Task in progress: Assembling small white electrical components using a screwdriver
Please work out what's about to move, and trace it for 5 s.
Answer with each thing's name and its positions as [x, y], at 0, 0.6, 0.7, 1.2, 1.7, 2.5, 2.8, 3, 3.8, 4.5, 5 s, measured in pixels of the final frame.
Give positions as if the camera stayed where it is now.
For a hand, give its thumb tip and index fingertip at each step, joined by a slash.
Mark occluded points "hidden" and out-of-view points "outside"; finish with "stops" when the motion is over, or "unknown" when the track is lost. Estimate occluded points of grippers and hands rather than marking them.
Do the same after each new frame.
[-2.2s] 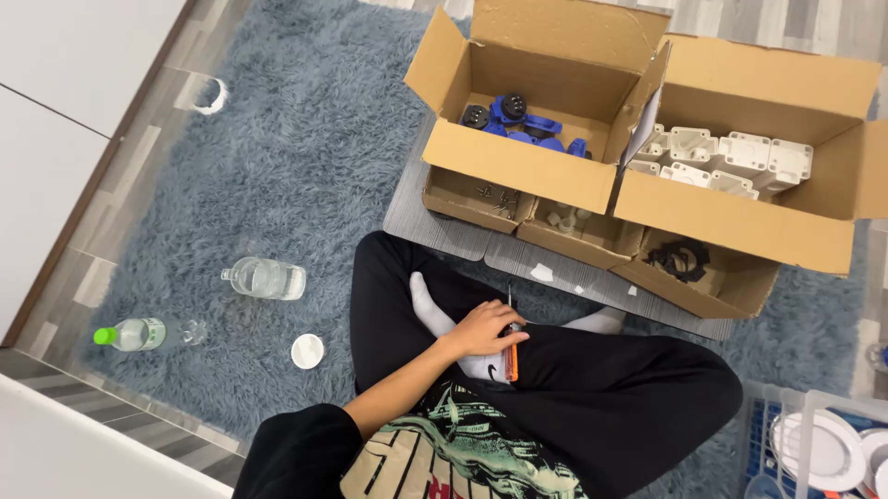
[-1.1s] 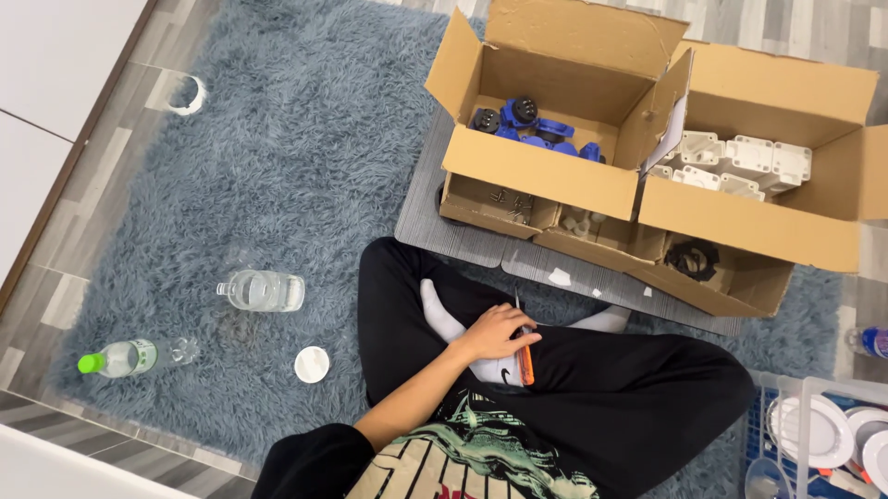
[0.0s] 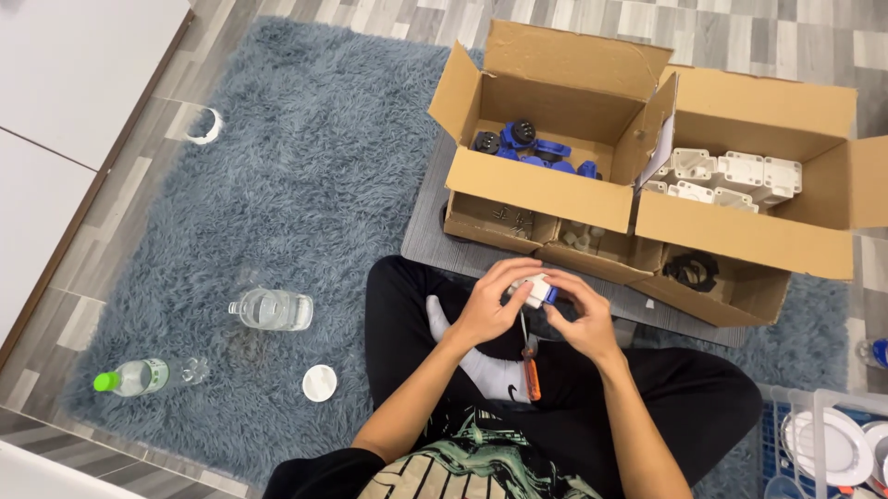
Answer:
left hand: [531, 282]/[544, 270] [548, 280]/[547, 273] [551, 281]/[544, 273] [535, 283]/[550, 269] [546, 283]/[544, 266] [536, 284]/[539, 269] [545, 289]/[539, 269] [532, 285]/[545, 270] [542, 282]/[545, 267] [592, 266]/[592, 262] unknown

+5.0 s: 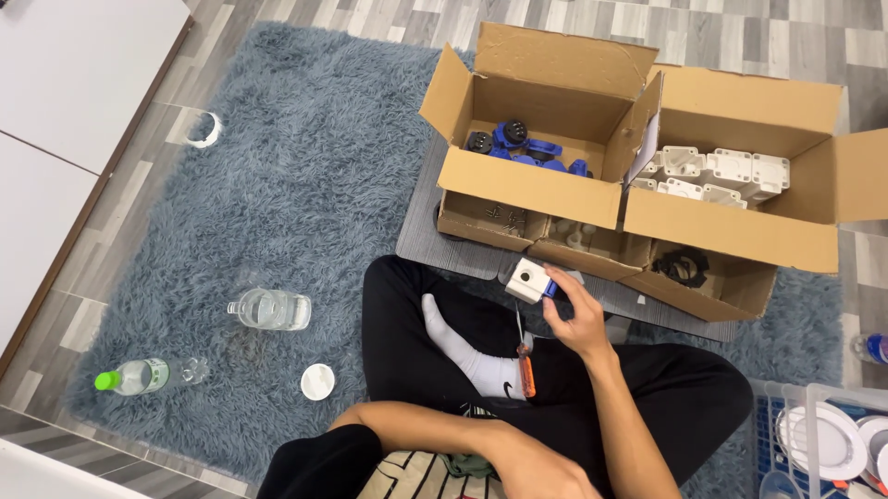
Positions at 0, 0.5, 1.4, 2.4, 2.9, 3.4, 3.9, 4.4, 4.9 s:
white and blue electrical socket: [530, 281] [531, 282] [522, 212] [535, 280] stops
orange-handled screwdriver: [524, 353] [524, 353] [523, 274] [641, 346] [639, 339] [640, 336] [642, 337] [633, 338] [634, 338]
right hand: [547, 297]/[548, 272] [559, 310]/[568, 283] [525, 299]/[517, 283] [691, 358]/[692, 355] [691, 350]/[691, 347] [692, 347]/[691, 345] [687, 344]/[679, 344] [668, 355]/[662, 343] [658, 359]/[666, 346]

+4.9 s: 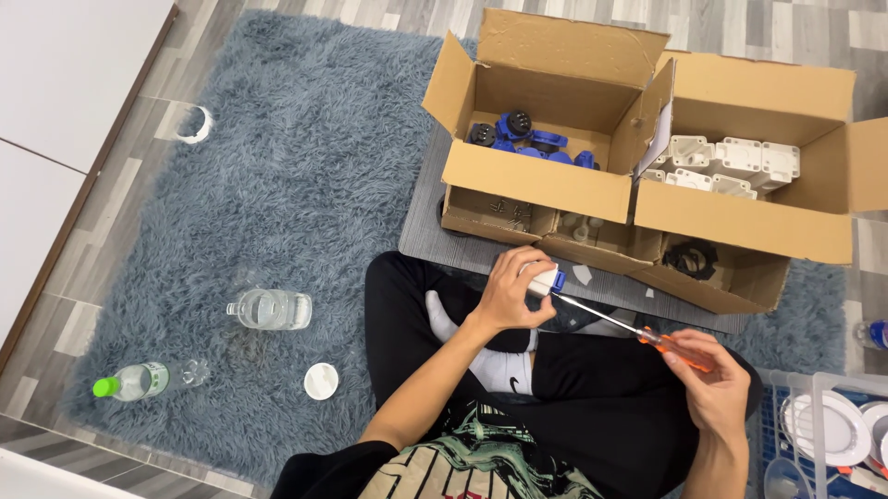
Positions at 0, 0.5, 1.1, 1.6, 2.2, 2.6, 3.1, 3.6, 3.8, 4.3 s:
right hand: [669, 356]/[677, 343] [671, 350]/[676, 338] [674, 349]/[682, 336] [679, 343]/[672, 338] [679, 342]/[669, 341] [682, 348]/[673, 335] [673, 357]/[684, 338] [676, 355]/[685, 339] [685, 347]/[681, 328] [674, 355]/[684, 332]

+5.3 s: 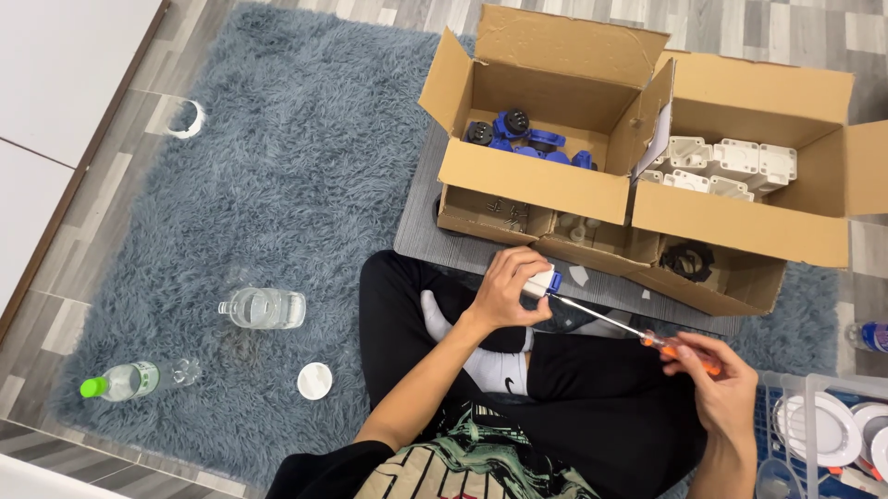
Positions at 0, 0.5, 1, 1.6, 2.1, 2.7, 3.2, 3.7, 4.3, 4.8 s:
orange-handled screwdriver: [644, 337] [643, 340] [653, 337] [663, 335] [659, 325] [653, 327] [648, 335] [646, 334] stops
left hand: [544, 294]/[547, 267] [545, 295]/[547, 266] [555, 294]/[549, 266] [516, 237]/[510, 233] [557, 306]/[552, 267] [549, 304]/[557, 271] [553, 299]/[553, 286] stops
right hand: [679, 349]/[680, 337] [678, 347]/[672, 342] [685, 361]/[689, 354] [699, 362]/[703, 352] [695, 355]/[697, 340] [702, 349]/[698, 340] [697, 351]/[691, 343] [693, 351]/[687, 343] [676, 352]/[676, 338] [683, 336]/[662, 344]

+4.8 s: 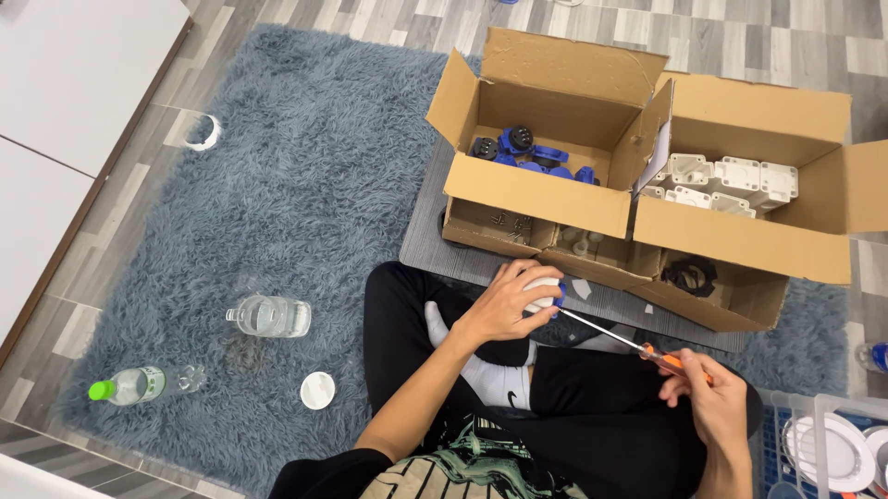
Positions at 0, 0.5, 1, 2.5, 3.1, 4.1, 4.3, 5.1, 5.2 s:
orange-handled screwdriver: [644, 349] [644, 347] [645, 346] [648, 349] [648, 348] [653, 348] [654, 350] [665, 352] [666, 351]
left hand: [554, 309]/[560, 297] [555, 310]/[561, 296] [555, 310]/[562, 293] [556, 310]/[562, 291] [549, 312]/[561, 291] [553, 309]/[560, 290] [555, 307]/[561, 289] [511, 239]/[509, 237] [505, 230]/[500, 233]
right hand: [687, 351]/[666, 359] [686, 351]/[669, 349] [680, 364]/[678, 350] [683, 361]/[683, 352] [678, 367]/[682, 354] [676, 377]/[680, 370] [678, 379]/[681, 374] [694, 384]/[701, 382] [694, 385]/[702, 383]

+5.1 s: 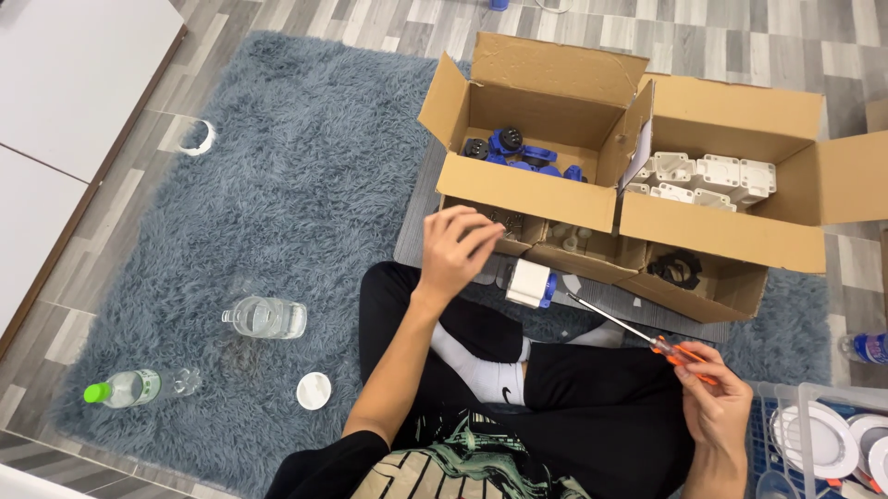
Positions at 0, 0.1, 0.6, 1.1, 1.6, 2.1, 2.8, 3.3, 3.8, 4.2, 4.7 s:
orange-handled screwdriver: [653, 342] [654, 342] [656, 336] [649, 335] [643, 339] [640, 337] stops
left hand: [501, 232]/[500, 230] [496, 224]/[490, 227] [549, 298]/[548, 274] [550, 303]/[553, 266] [550, 306]/[547, 290] [547, 301]/[549, 290] [548, 303]/[553, 296] [543, 302]/[553, 298] stops
right hand: [681, 373]/[688, 370] [681, 373]/[688, 371] [685, 366]/[689, 358] [694, 354]/[689, 345] [687, 357]/[681, 347] [684, 355]/[679, 345] [682, 341]/[665, 349] [661, 363]/[670, 345] [665, 353]/[670, 344] [676, 342]/[657, 342] [668, 350]/[664, 338]

